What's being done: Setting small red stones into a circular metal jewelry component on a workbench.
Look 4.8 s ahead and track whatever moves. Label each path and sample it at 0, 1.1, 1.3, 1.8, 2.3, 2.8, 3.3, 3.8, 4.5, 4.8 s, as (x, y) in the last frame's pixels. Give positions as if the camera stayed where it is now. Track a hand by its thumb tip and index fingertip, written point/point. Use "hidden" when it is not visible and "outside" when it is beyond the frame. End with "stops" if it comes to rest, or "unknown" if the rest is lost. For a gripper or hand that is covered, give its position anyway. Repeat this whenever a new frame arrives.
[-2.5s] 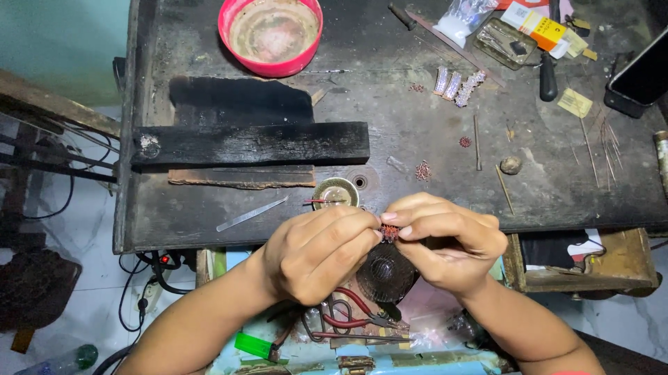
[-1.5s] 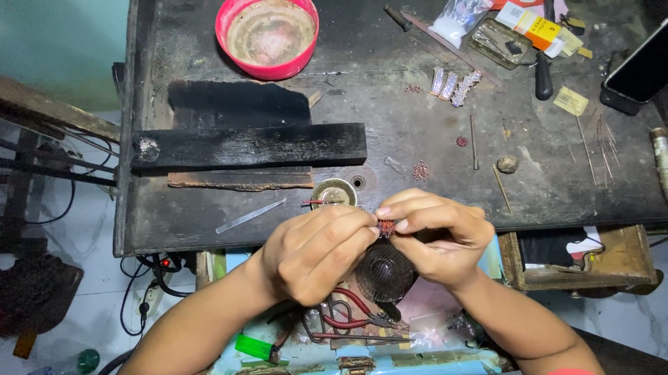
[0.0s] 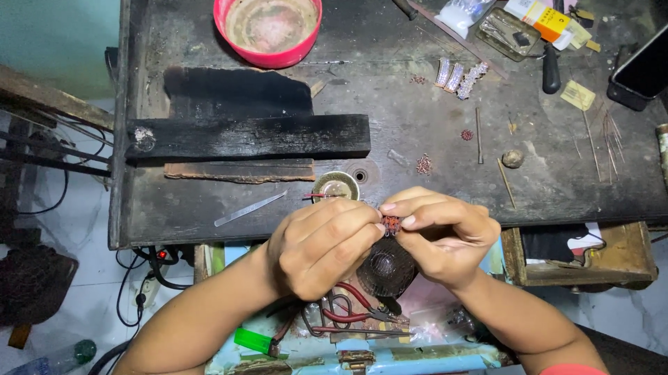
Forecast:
round metal jewelry piece with red stones: (390, 224) (390, 224) (390, 224) (393, 220) (395, 222) (425, 207) (412, 211) (401, 223) (395, 223) (393, 219)
left hand: (370, 246)/(379, 234) (371, 245)/(378, 230) (372, 248)/(376, 230) (377, 236)/(379, 226) (375, 232)/(381, 225) (380, 237)/(379, 222) (379, 238)/(382, 223) (387, 236)/(383, 217) (386, 229)/(382, 228) (384, 227)/(380, 224)
right hand: (393, 231)/(406, 228) (387, 228)/(403, 231) (390, 228)/(403, 231) (393, 229)/(408, 223) (397, 233)/(414, 223) (422, 209)/(448, 206) (403, 213)/(432, 207) (402, 231)/(418, 220) (395, 230)/(408, 231) (393, 228)/(405, 228)

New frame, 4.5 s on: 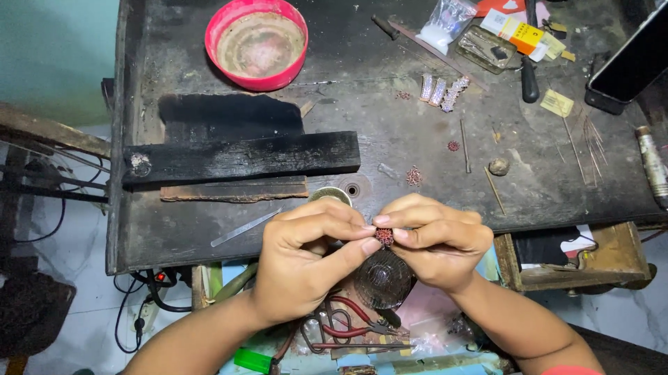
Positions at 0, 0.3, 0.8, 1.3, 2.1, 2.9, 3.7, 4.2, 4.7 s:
round metal jewelry piece with red stones: (384, 235) (382, 232) (389, 209) (408, 178) (401, 195) (375, 244) stops
left hand: (374, 242)/(370, 242) (373, 240)/(369, 237) (362, 214)/(366, 211) (360, 193)/(357, 184) (344, 236)/(342, 221) (353, 272)/(357, 250) (354, 262)/(356, 249) stops
right hand: (385, 242)/(397, 243) (383, 240)/(395, 241) (388, 213)/(402, 209) (408, 180)/(446, 164) (401, 196)/(419, 193) (379, 247)/(392, 238) (376, 254)/(387, 252) (375, 254)/(388, 253) (375, 250)/(391, 256)

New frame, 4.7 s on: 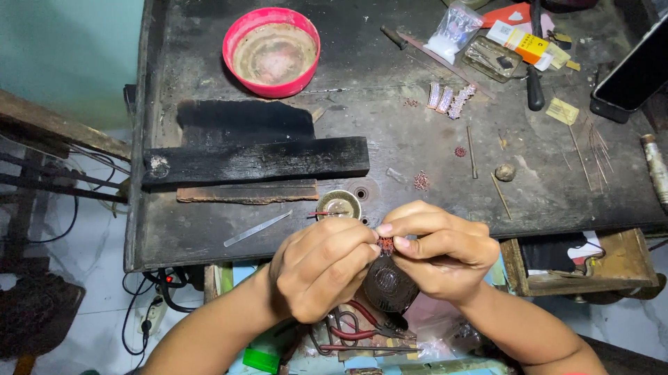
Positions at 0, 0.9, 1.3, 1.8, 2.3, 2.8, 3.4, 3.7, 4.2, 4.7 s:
round metal jewelry piece with red stones: (385, 245) (388, 238) (387, 230) (383, 223) (386, 227) (386, 226) (382, 227) (383, 228) (386, 223) (390, 233)
left hand: (366, 261)/(371, 246) (366, 252)/(368, 237) (372, 238)/(372, 234) (374, 232)/(366, 222) (372, 237)/(376, 227) (374, 235)/(374, 223) (373, 238)/(368, 228) (378, 239)/(371, 229) (376, 231)/(374, 225) (376, 241)/(381, 238)
right hand: (387, 249)/(402, 254) (387, 241)/(406, 238) (383, 237)/(398, 222) (391, 234)/(406, 207) (385, 228)/(395, 215) (386, 236)/(390, 210) (389, 231)/(378, 218) (393, 230)/(375, 219) (387, 229)/(383, 208) (390, 241)/(400, 229)

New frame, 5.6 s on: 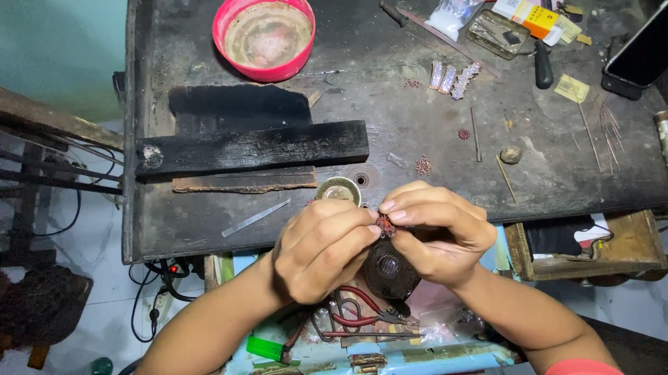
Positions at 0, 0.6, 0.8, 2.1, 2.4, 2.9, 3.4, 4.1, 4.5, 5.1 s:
round metal jewelry piece with red stones: (385, 225) (384, 224) (384, 223) (382, 222) (383, 222) (386, 221) (387, 220) stops
left hand: (372, 246)/(377, 233) (362, 245)/(373, 233) (364, 241)/(372, 232) (360, 244)/(371, 232) (359, 248)/(372, 233) (369, 225)/(375, 227) (365, 234)/(377, 230) (382, 218)/(365, 212) (380, 225)/(364, 222) (382, 227)/(367, 221)
right hand: (386, 231)/(393, 220) (385, 229)/(391, 221) (386, 228)/(392, 222) (383, 223)/(390, 221) (383, 224)/(390, 222) (386, 224)/(394, 214) (388, 230)/(395, 216) (400, 219)/(387, 200) (394, 223)/(377, 203) (394, 224)/(381, 203)

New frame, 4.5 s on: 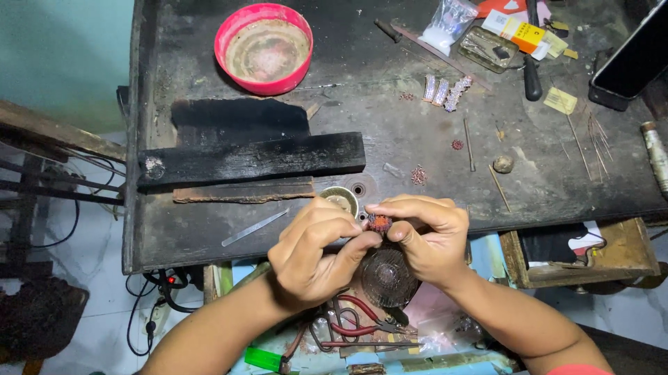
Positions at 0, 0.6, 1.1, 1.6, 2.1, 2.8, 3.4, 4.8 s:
round metal jewelry piece with red stones: (379, 223) (382, 223) (383, 230) (383, 230) (384, 230) (388, 225) (406, 197) (415, 202)
small round metal cup: (337, 202) (337, 202) (337, 202) (337, 202) (337, 202) (337, 202) (340, 207) (343, 223)
left hand: (375, 232)/(360, 230) (377, 234)/(362, 228) (369, 230)/(371, 221) (371, 230)/(367, 226) (373, 231)/(368, 227) (355, 224)/(360, 211) (347, 233)/(333, 180) (316, 234)/(318, 227)
right hand: (389, 230)/(373, 211) (388, 231)/(376, 211) (385, 235)/(398, 228) (386, 237)/(397, 227) (387, 236)/(397, 227) (390, 229)/(409, 219) (407, 203)/(428, 195) (408, 205)/(427, 194)

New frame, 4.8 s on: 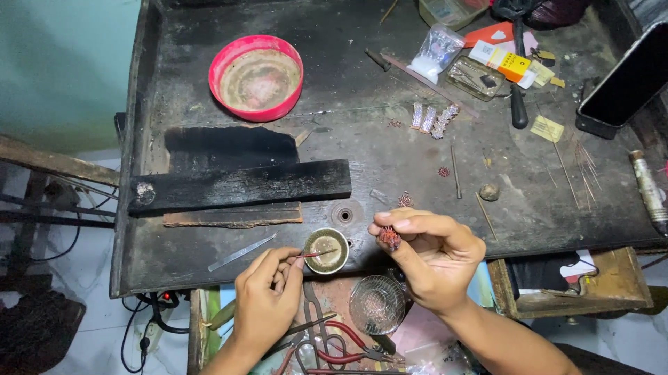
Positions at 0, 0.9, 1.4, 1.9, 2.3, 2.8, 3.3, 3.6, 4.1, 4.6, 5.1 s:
round metal jewelry piece with red stones: (388, 237) (392, 237) (388, 231) (383, 238) (380, 242) (373, 225) (375, 245) (375, 243) (377, 240) (374, 229) (369, 243)
right hand: (382, 239)/(399, 230) (391, 251)/(397, 221) (383, 239)/(396, 223) (378, 240)/(398, 229) (381, 242)/(399, 234) (377, 233)/(382, 220) (368, 254)/(391, 259) (369, 253)/(394, 258) (373, 249)/(398, 254) (382, 229)/(383, 226) (379, 242)/(380, 240)

